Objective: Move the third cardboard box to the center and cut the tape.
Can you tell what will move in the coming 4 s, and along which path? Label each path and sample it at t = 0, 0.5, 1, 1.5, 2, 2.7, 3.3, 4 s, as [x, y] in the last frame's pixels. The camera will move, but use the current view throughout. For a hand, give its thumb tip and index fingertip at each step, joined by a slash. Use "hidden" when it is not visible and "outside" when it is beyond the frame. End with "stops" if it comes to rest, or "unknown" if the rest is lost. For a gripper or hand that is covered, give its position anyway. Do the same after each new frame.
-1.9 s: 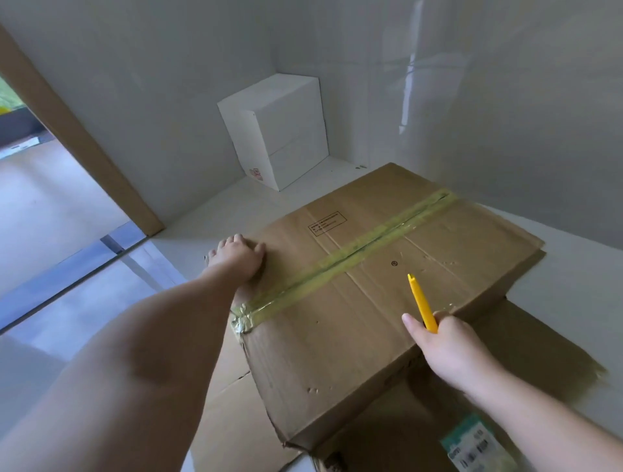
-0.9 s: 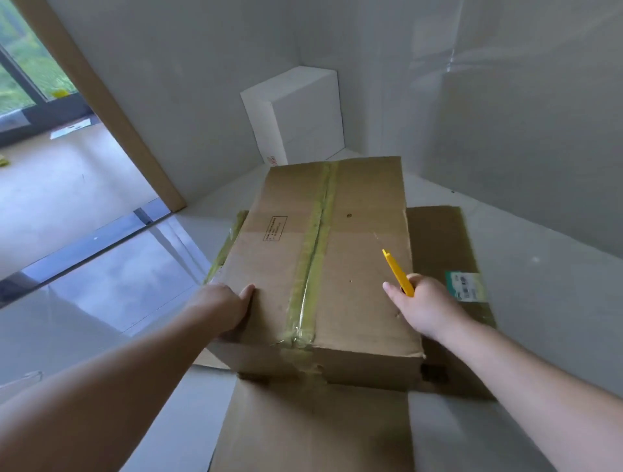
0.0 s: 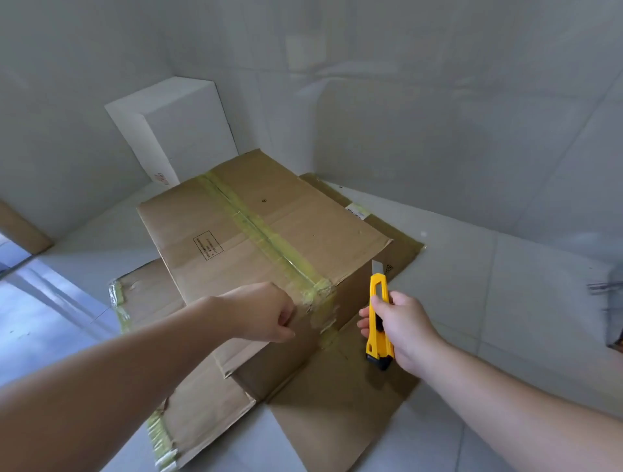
yellow utility knife: [379, 316] [369, 317] [361, 330] [351, 345] [345, 349] [339, 365] [361, 332] [361, 321]
left hand: [290, 328]/[273, 326] [284, 318]/[272, 322] [296, 315]/[284, 318] [297, 316]/[284, 321] [298, 315]/[286, 321] [297, 317]/[283, 324] [296, 316]/[282, 322] [291, 315]/[278, 319]
right hand: [375, 297]/[365, 305] [366, 296]/[356, 304] [353, 307]/[347, 314] [343, 324]/[335, 327] [339, 329]/[332, 335] [332, 345]/[326, 356] [386, 360]/[358, 326] [372, 333]/[353, 310]

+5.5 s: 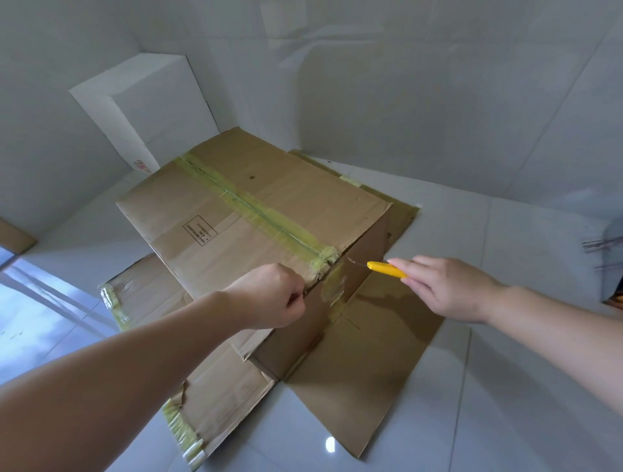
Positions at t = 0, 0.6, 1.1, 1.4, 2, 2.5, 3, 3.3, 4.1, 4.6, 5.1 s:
brown cardboard box: [255, 236] [269, 248] [265, 239] [267, 236] [270, 274] [262, 282] [250, 280] [248, 280] [250, 282] [267, 290] [261, 294]
yellow utility knife: [391, 271] [356, 234] [277, 207] [301, 191] [351, 218] [244, 215] [203, 211] [200, 212] [206, 219] [234, 244] [246, 255]
left hand: [295, 295]/[280, 303] [253, 244]/[245, 249] [178, 203]/[167, 196] [165, 201]/[152, 199] [150, 215]/[136, 229] [171, 200]/[173, 205] [179, 207]/[179, 219] [178, 207]/[177, 219] [180, 208]/[179, 217] [179, 206]/[183, 215] [195, 236]/[219, 233]
right hand: [401, 279]/[387, 260] [357, 241]/[352, 247] [282, 213]/[287, 219] [307, 187]/[314, 195] [360, 216]/[365, 225] [242, 220]/[245, 209] [208, 215]/[212, 211] [209, 217]/[211, 218] [213, 225]/[214, 222] [246, 248]/[243, 244] [258, 259]/[250, 244]

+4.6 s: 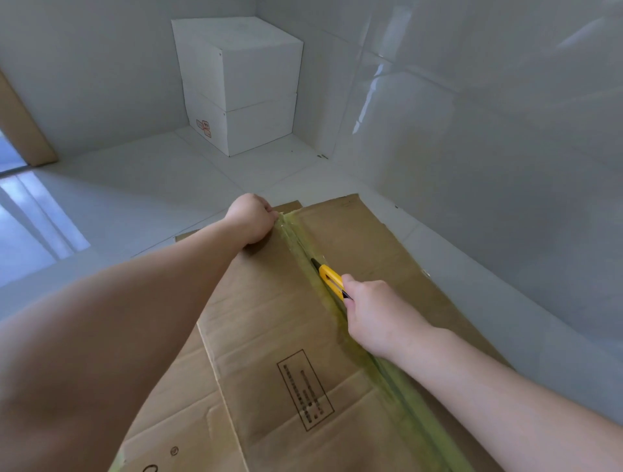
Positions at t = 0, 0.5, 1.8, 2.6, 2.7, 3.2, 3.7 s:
brown cardboard box: [336, 341] [340, 350] [368, 390] [322, 317] [322, 316] [334, 329] [338, 344]
yellow utility knife: [337, 285] [348, 304] [432, 424] [383, 352] [392, 364] [416, 400] [438, 428]
left hand: [273, 209]/[270, 218] [288, 253]/[311, 259] [336, 339]/[358, 344] [288, 260]/[309, 264] [289, 260]/[309, 264] [328, 300]/[336, 300] [345, 331]/[355, 333]
right hand: [353, 298]/[345, 289] [366, 318]/[352, 291] [458, 450]/[430, 398] [402, 365]/[398, 363] [415, 381]/[404, 371] [439, 422]/[417, 368] [465, 448]/[439, 397]

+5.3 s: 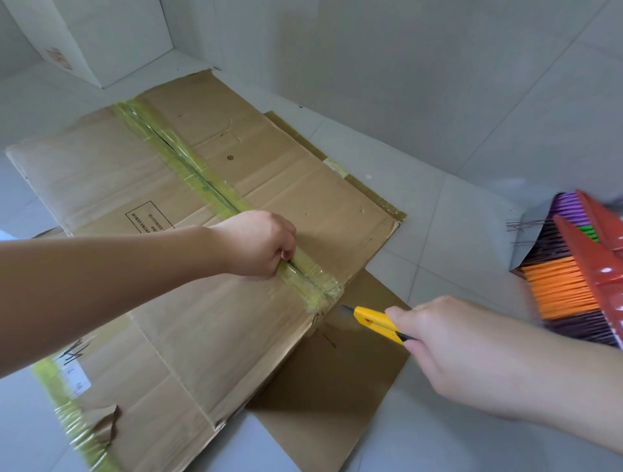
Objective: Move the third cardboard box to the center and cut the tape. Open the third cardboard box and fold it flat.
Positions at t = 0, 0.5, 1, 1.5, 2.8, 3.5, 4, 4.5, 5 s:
brown cardboard box: [209, 229] [219, 239] [219, 239] [219, 239] [219, 239] [219, 239] [234, 245] [229, 239] [212, 203]
yellow utility knife: hidden [385, 224] [377, 227] [409, 215] [431, 208] [441, 211] stops
left hand: [272, 253]/[283, 265] [375, 210]/[358, 243] [381, 212]/[351, 250] [393, 184]/[383, 213] [404, 207]/[396, 217] [328, 183]/[321, 191] [272, 210]/[260, 222] [225, 195]/[216, 206] [122, 116]/[133, 130]

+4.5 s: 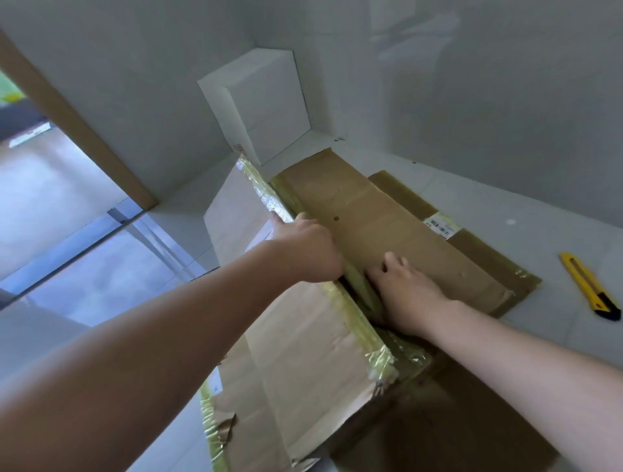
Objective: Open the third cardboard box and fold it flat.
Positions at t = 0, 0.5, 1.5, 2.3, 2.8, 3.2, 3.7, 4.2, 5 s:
brown cardboard box: [331, 287] [318, 256] [309, 239] [314, 234] [313, 269] [326, 303] [331, 293] [291, 263] [318, 269]
left hand: [322, 255]/[315, 263] [260, 201]/[266, 209] [292, 233]/[280, 228] [318, 169]/[298, 205] [368, 319]/[344, 303] [409, 373]/[382, 371] [304, 264]/[292, 241] [241, 183]/[235, 153] [252, 206]/[246, 181]
right hand: [360, 313]/[369, 277] [375, 251]/[384, 242] [458, 159]/[439, 156] [397, 159]/[401, 153] [381, 253]/[391, 256] [370, 253]/[383, 262] [351, 246]/[361, 250] [321, 214]/[330, 217] [327, 209]/[335, 214]

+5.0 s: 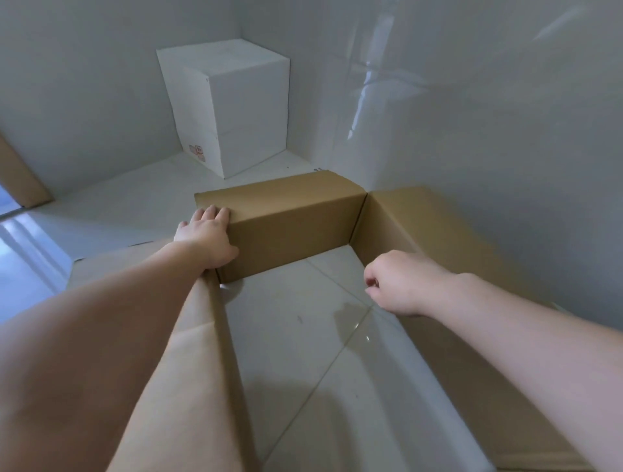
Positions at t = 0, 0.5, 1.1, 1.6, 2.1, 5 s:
brown cardboard box: [326, 350] [354, 374] [372, 413] [348, 367] [335, 354] [431, 351]
left hand: [234, 246]/[226, 209] [319, 371]/[334, 332] outside [287, 468]/[294, 433] [289, 431]/[297, 404] [454, 426]/[436, 399]
right hand: [366, 284]/[371, 290] [434, 314]/[438, 320] [544, 388]/[537, 385] [510, 363]/[495, 342] [471, 326]/[462, 292] outside

